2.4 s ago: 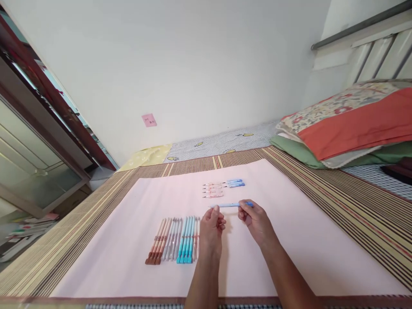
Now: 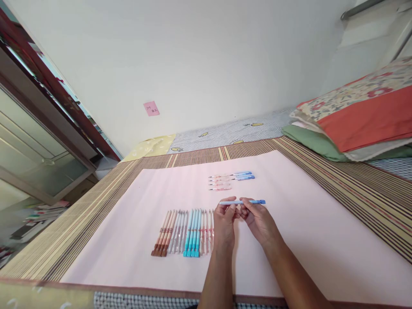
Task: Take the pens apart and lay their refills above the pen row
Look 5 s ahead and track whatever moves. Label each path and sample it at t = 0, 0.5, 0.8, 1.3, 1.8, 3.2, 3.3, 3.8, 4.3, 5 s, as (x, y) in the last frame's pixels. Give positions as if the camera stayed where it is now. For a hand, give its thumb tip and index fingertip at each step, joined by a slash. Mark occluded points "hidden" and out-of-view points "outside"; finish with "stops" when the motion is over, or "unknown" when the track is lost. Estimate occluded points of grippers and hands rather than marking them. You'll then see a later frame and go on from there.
blue pen: (243, 203) (245, 203) (245, 204) (252, 203) (257, 201) (239, 227) (240, 228) (244, 231) (248, 239) (244, 232)
white pen refill with black tip: hidden hidden hidden (232, 205) (232, 199) (230, 204) (232, 202) (236, 203) (245, 206) (250, 210)
pale blue pen front section: hidden (215, 204) (215, 204) (221, 205) (218, 204) (222, 205) (223, 205) (226, 205) (233, 209) (241, 205)
left hand: (237, 203)/(234, 199) (234, 200)/(238, 200) (235, 200)/(238, 200) (218, 197)/(233, 201) (212, 200)/(223, 199) (220, 197)/(232, 200) (220, 198)/(232, 199) (223, 198)/(236, 202) (231, 200)/(242, 213) (237, 199)/(232, 208)
right hand: (242, 200)/(241, 201) (241, 201)/(241, 202) (241, 201)/(242, 202) (242, 199)/(242, 200) (250, 196)/(246, 197) (240, 202)/(234, 198) (243, 202)/(237, 199) (242, 203)/(237, 203) (238, 208)/(240, 214) (256, 210)/(247, 205)

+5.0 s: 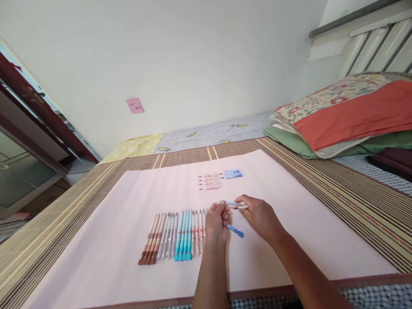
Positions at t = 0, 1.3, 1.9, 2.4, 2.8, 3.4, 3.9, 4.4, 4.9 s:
white pen refill with black tip: (239, 208) (242, 177) (243, 177) (243, 178) (240, 180) (235, 183) (232, 181) stops
pale blue pen front section: (230, 203) (233, 178) stops
right hand: (244, 207)/(236, 203) (242, 179)/(239, 177) (243, 178)/(242, 176) (244, 181)/(241, 180) (244, 182)/(241, 180) (244, 181)/(241, 183) (241, 179)/(240, 183) stops

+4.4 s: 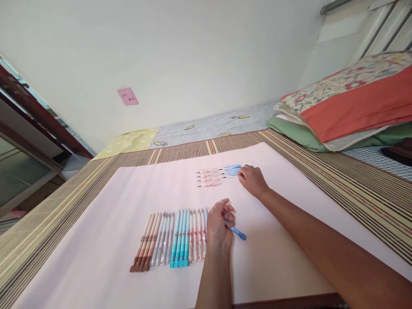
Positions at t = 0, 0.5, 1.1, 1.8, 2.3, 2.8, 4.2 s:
blue pen: (236, 231) (236, 230) (230, 221) (232, 209) (237, 204) (235, 203) (233, 176)
left hand: (227, 199)/(228, 200) (227, 199)/(228, 200) (208, 192)/(217, 195) (216, 193)/(221, 195) (225, 196)/(223, 201) (226, 196)/(225, 202) (225, 197)/(225, 198)
right hand: (241, 174)/(240, 178) (241, 174)/(240, 177) (237, 179)/(236, 180) (233, 209)/(232, 211) (242, 207)/(238, 203) (237, 203)/(234, 203) (239, 174)/(237, 177)

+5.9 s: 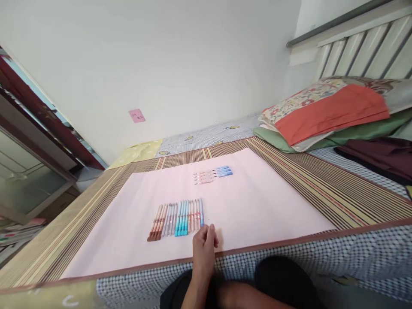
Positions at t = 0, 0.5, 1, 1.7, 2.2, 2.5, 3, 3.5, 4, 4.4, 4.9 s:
blue pen: (202, 212) (202, 212) (202, 212) (206, 215) (234, 194) (228, 192) (220, 197) (227, 197) stops
left hand: (211, 224)/(214, 242) (193, 301)/(183, 275) (184, 298)/(177, 277) (168, 302)/(165, 285) (195, 300)/(189, 278) (206, 240)/(206, 235) (210, 194)/(210, 194) (217, 196)/(217, 194) (218, 194)/(218, 197) (212, 192)/(214, 203) (216, 192)/(216, 198)
right hand: outside outside (203, 244)/(202, 241) (211, 224)/(209, 223) (238, 195)/(241, 194) (242, 191)/(242, 192) (231, 193)/(230, 194) (225, 194)/(227, 196) (225, 193)/(227, 198) (221, 195)/(223, 199) (224, 195)/(226, 198)

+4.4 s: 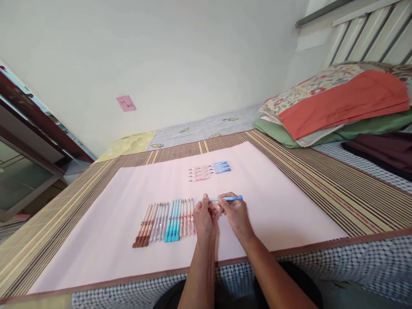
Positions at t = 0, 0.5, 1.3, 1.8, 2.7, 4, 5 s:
blue pen: (225, 199) (226, 198) (226, 197) (228, 198) (226, 201) (207, 218) (205, 216)
white pen refill with black tip: hidden hidden hidden hidden (211, 189) (209, 190) (222, 187)
pale blue pen front section: hidden hidden hidden (206, 196) (201, 194) stops
left hand: (207, 192)/(210, 204) (211, 193)/(212, 198) (212, 192)/(214, 193) (212, 191)/(213, 197) (200, 189)/(201, 195) (201, 188)/(202, 192) (197, 192)/(197, 191)
right hand: (217, 196)/(219, 200) (221, 196)/(223, 199) (223, 194)/(226, 199) (224, 194)/(227, 197) (219, 198)/(219, 197) (212, 189)/(209, 191) (226, 190)/(226, 192)

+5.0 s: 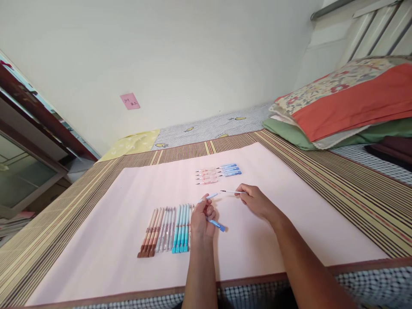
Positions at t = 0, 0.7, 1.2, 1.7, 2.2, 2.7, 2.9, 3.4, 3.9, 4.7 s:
white pen refill with black tip: (234, 191) (234, 178) (238, 176) (223, 191) (241, 175) (239, 172) (239, 173) (239, 173) (238, 174) (233, 178)
pale blue pen front section: (208, 197) (215, 195) (216, 194) (217, 198) (232, 182) (233, 177) stops
left hand: (207, 197)/(207, 196) (212, 198)/(213, 196) stops
right hand: (239, 195)/(238, 198) (225, 185)/(226, 190) (232, 180)/(228, 183) (223, 197)/(226, 202) (240, 183)/(239, 183) (241, 177)/(239, 176) (241, 177)/(238, 176) (240, 177)/(238, 176) (240, 177)/(238, 176) (244, 179)/(243, 181)

